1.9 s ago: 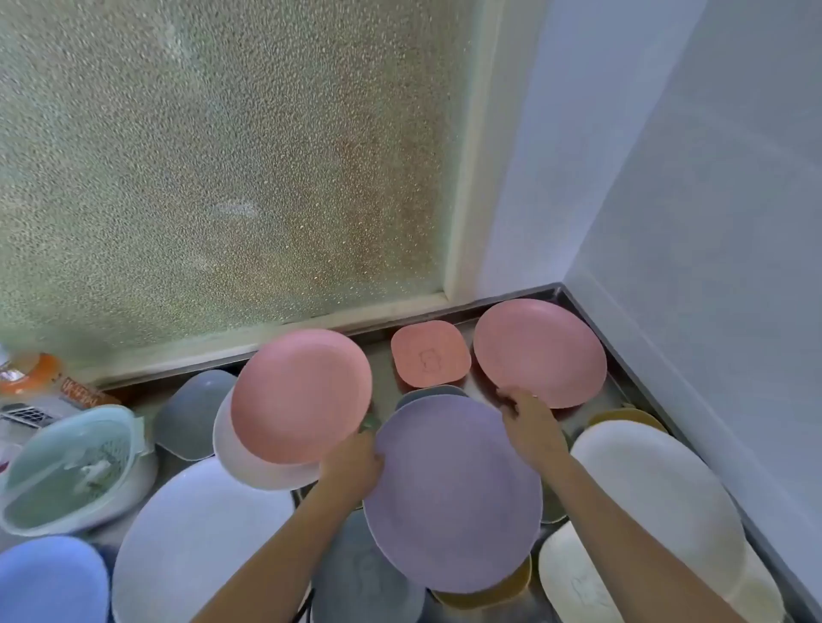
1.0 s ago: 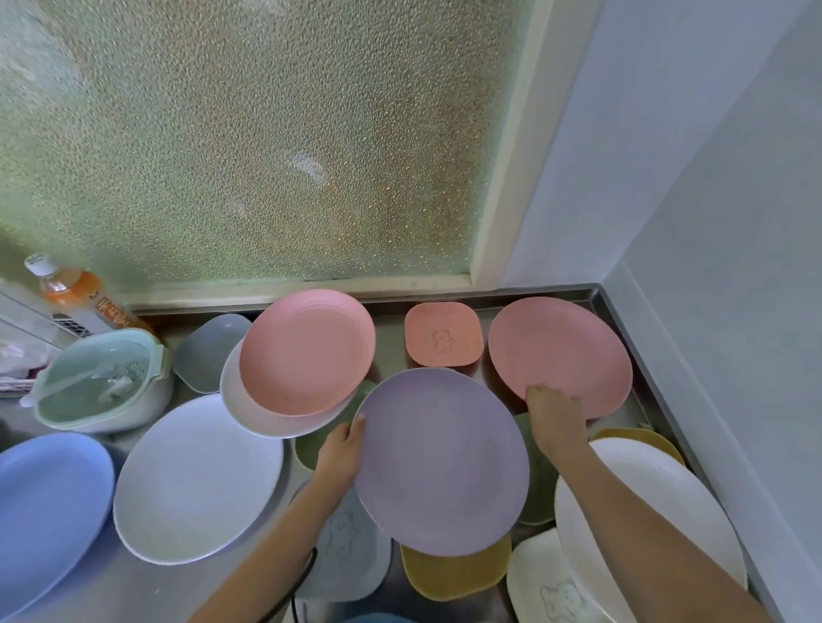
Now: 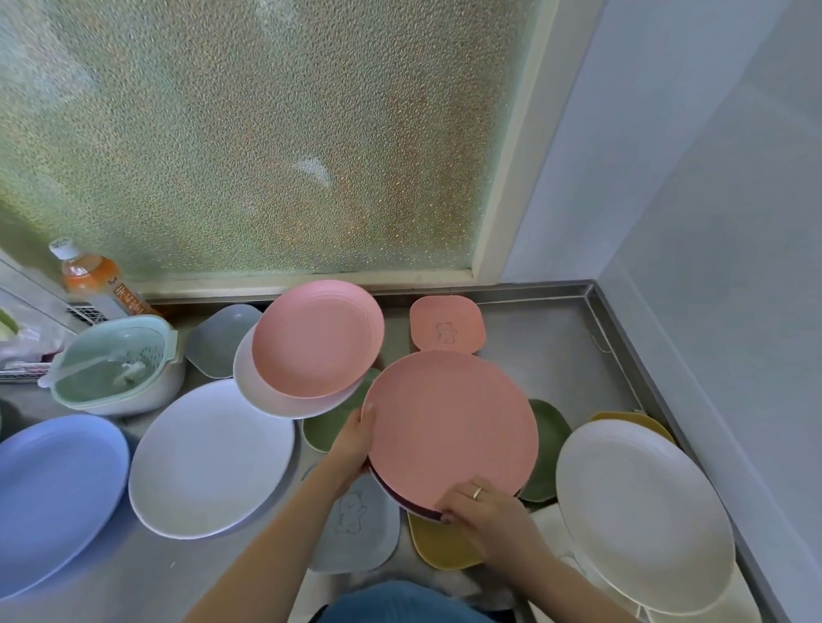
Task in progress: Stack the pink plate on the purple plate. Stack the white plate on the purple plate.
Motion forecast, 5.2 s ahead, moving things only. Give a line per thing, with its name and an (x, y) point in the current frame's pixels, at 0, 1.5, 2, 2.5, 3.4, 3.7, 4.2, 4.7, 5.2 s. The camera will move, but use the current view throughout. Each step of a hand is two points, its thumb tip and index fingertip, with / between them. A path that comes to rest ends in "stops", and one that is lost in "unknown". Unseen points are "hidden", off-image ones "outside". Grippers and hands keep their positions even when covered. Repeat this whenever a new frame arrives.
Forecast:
purple plate: (439, 443) hidden hidden hidden (355, 335) (421, 377) (430, 394) (432, 399) (435, 406)
large pink plate: (450, 430) (442, 437) (447, 426) (459, 412) (524, 354) (518, 372) hidden hidden hidden
left hand: (378, 397)/(384, 408) (368, 413)/(369, 418) (369, 374)/(396, 390) (410, 378)/(419, 349) (292, 366)/(280, 353) (335, 359)/(344, 358) (341, 365)/(354, 346) (352, 363)/(360, 349) (357, 372)/(361, 357)
right hand: (445, 520)/(444, 522) (514, 442)/(519, 406) (518, 428)/(526, 402) (518, 432)/(512, 413) (603, 378)/(598, 360) (532, 371)/(520, 364) (495, 399)/(499, 375) (510, 384)/(499, 382) (508, 398)/(496, 385)

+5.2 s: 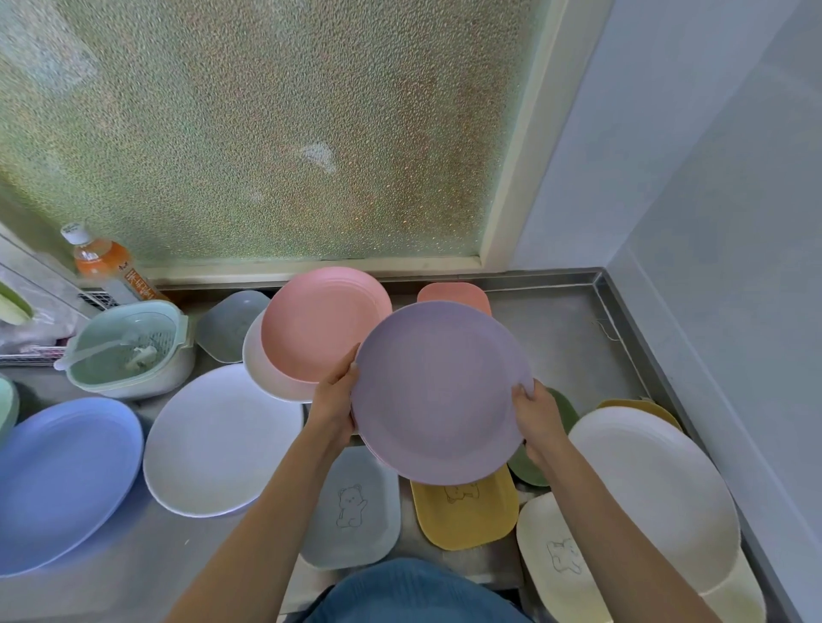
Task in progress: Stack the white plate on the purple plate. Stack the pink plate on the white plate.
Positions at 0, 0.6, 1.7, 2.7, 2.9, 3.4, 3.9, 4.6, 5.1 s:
purple plate: (443, 392) (442, 403) (451, 409) (443, 421) (440, 422) (442, 423) (442, 428) stops
cream white plate: (655, 501) (655, 501) (653, 494) (440, 420) (436, 424) (446, 424) (444, 429) stops
left hand: (366, 358)/(370, 342) (367, 360)/(375, 351) (388, 384)/(383, 369) (385, 403)/(378, 391) (384, 409)/(376, 370) (389, 411)/(379, 367) (383, 414)/(375, 367) (335, 385)/(338, 367) (359, 369)/(358, 355)
right hand: (515, 384)/(503, 372) (514, 398)/(503, 391) (583, 506)/(585, 462) (411, 470)/(399, 443) (494, 419)/(509, 385) (519, 410)/(511, 380) (519, 415)/(510, 381) (468, 385)/(467, 348) (393, 342)/(384, 322)

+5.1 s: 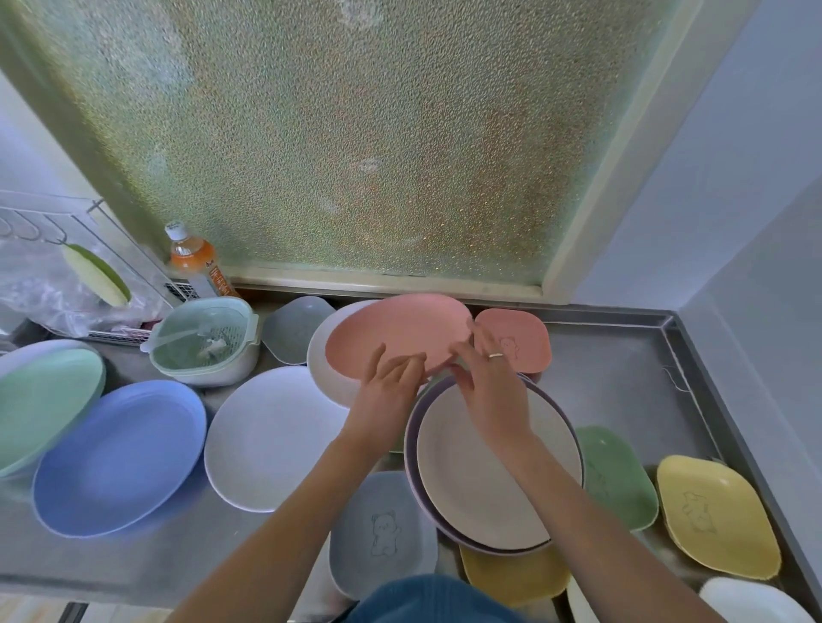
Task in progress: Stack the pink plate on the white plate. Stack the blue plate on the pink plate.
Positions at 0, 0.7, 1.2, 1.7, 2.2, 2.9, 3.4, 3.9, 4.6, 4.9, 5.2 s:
purple plate: (492, 462) (492, 462) (492, 462) (492, 462) (492, 462) (494, 452) (496, 450) (390, 449) (245, 508) (250, 502) (229, 498)
smaller pink plate: (399, 335) (498, 449) (502, 459) (499, 454) (497, 451) (495, 449) (507, 444) (416, 437) (270, 500) (272, 495) (250, 486)
blue plate: (119, 457) (119, 457) (119, 457) (119, 457) (119, 457) (119, 457) (119, 457) (119, 457) (104, 449) (84, 450) (104, 442)
left hand: (421, 389)/(419, 373) (431, 438)/(426, 385) (424, 438)/(428, 391) (422, 423)/(431, 386) (432, 435)/(424, 389) (355, 479)/(343, 475) (317, 470)/(310, 492) (210, 462)/(188, 454) (134, 485)/(147, 474) (120, 479)/(106, 486) (115, 477)/(116, 485)
right hand: (456, 365)/(449, 345) (551, 528)/(552, 527) (555, 533)/(553, 532) (546, 522)/(530, 516) (550, 496)/(539, 458) (547, 451)/(561, 456) (560, 438)/(568, 449) (467, 428)/(469, 433) (333, 496)/(331, 503) (333, 490)/(330, 508) (305, 478)/(305, 484)

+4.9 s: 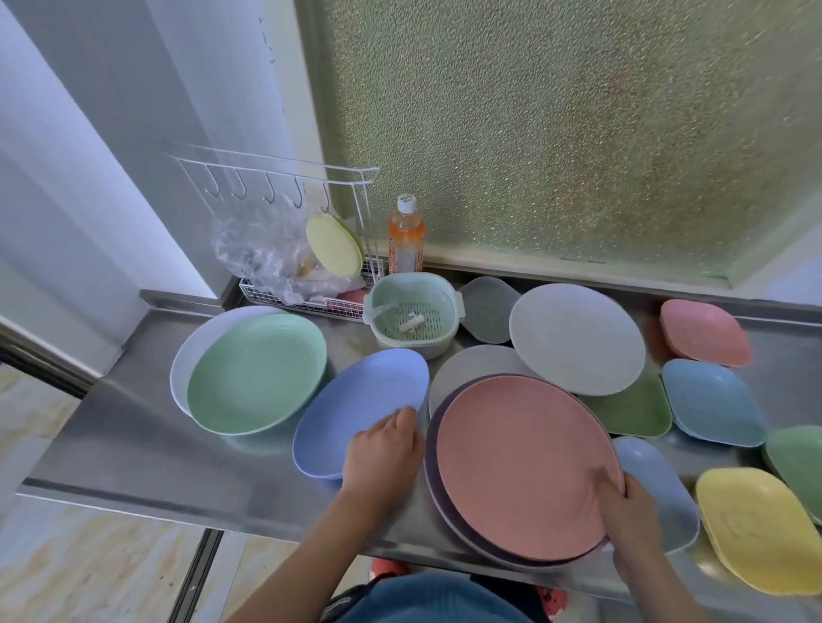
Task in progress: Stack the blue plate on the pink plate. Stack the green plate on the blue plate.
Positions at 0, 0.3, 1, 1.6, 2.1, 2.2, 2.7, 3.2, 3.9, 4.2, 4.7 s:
purple plate: (521, 473) (496, 467) (462, 445) (406, 475) (368, 464) (362, 463) (357, 464) (357, 464) hidden hidden hidden
smaller pink plate: (530, 468) (504, 458) hidden hidden hidden hidden hidden hidden hidden hidden hidden
blue plate: (361, 412) (399, 405) (469, 423) (405, 461) (369, 453) (364, 455) (362, 457) (362, 457) (362, 457) hidden hidden
green plate: (257, 372) (257, 372) (257, 372) (257, 372) (257, 372) (257, 372) (249, 363) (253, 351) (356, 435) (361, 460) (365, 457)
left hand: (403, 442)/(400, 447) (429, 440)/(425, 447) (463, 518)/(471, 507) (337, 453)/(343, 436) (299, 447)/(308, 423) (295, 448)/(305, 419) (250, 399)/(262, 418) (225, 399)/(239, 400) (283, 443)/(290, 410) (287, 416)/(295, 411) (290, 423)/(299, 433)
right hand: (598, 467)/(591, 485) (562, 454)/(557, 460) (538, 441)/(526, 448) (481, 437)/(471, 455) (440, 443)/(454, 430) (434, 450)/(454, 418) (431, 455)/(454, 414) (429, 439)/(428, 411) (430, 440)/(428, 409) (435, 450)/(441, 404) (438, 443)/(442, 403)

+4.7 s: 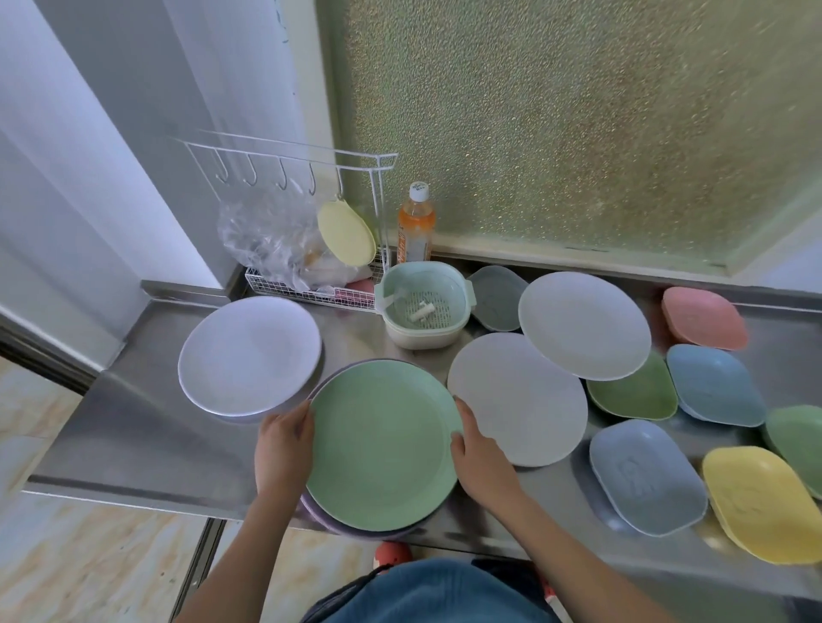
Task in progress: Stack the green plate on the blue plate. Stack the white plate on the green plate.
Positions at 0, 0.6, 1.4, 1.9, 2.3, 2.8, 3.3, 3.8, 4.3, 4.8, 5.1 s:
green plate: (384, 444) (393, 440) (400, 431) (400, 431) (400, 431) (400, 431) hidden hidden hidden hidden hidden
white plate: (518, 398) (518, 398) (518, 398) (521, 396) (547, 379) (510, 391) (397, 432) (391, 439) (441, 424) (467, 420) (467, 421)
left hand: (306, 413)/(315, 423) (316, 407)/(329, 398) (526, 440)/(541, 415) (518, 460)/(525, 453) (533, 419)/(555, 413) (470, 389)/(478, 349) (336, 413)/(326, 397) (320, 407)/(323, 391) (372, 390)/(380, 367) (400, 386)/(407, 369) (399, 388)/(407, 372)
right hand: (455, 430)/(457, 390) (463, 421)/(467, 389) (627, 490)/(625, 468) (625, 468)/(613, 446) (608, 408)/(594, 418) (563, 436)/(552, 427) (464, 444)/(460, 420) (459, 422)/(473, 389) (507, 416)/(513, 402) (550, 400)/(558, 380) (570, 404)/(574, 356)

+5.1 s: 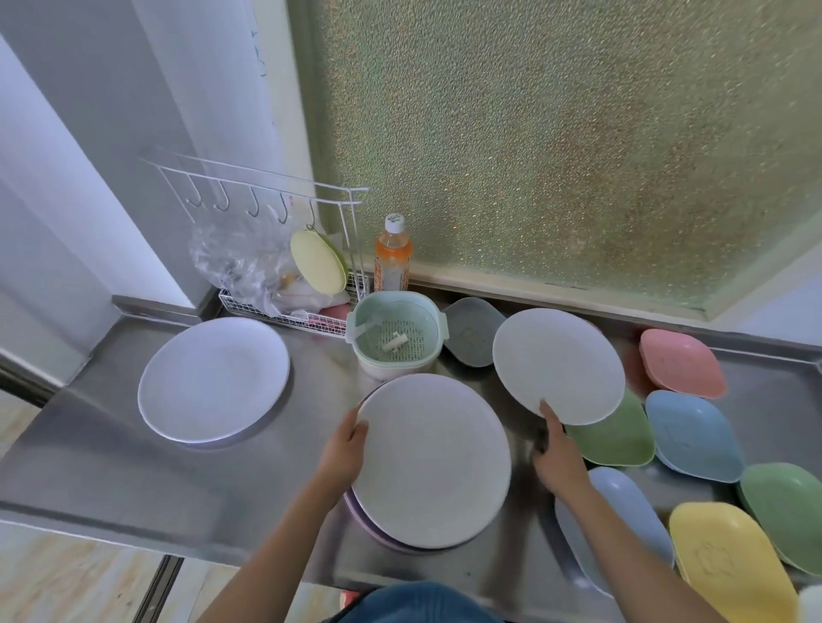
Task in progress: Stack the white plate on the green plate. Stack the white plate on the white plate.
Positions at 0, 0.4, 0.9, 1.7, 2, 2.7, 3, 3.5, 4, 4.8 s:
white plate: (559, 366) (563, 375) (455, 440) (425, 473) (424, 472) (394, 480) (394, 480) (394, 480) hidden hidden
white plate: (213, 380) (213, 380) (213, 380) (213, 380) (213, 380) (217, 379) (230, 372) (351, 429) (426, 443) (428, 454)
left hand: (362, 422)/(373, 404) (361, 424)/(369, 402) (359, 400)/(372, 397) (361, 433)/(359, 396) (364, 433)/(363, 398) (234, 426)/(241, 422) (229, 419)/(226, 409) (274, 476)/(298, 449) (365, 458)/(362, 414) (363, 441)/(361, 417)
right hand: (538, 447)/(545, 397) (559, 412)/(559, 407) (485, 506)/(472, 486) (492, 463)/(497, 437) (471, 467)/(488, 422) (453, 466)/(442, 426) (442, 443)/(426, 404) (427, 411)/(428, 380) (503, 458)/(507, 424) (508, 463)/(514, 429)

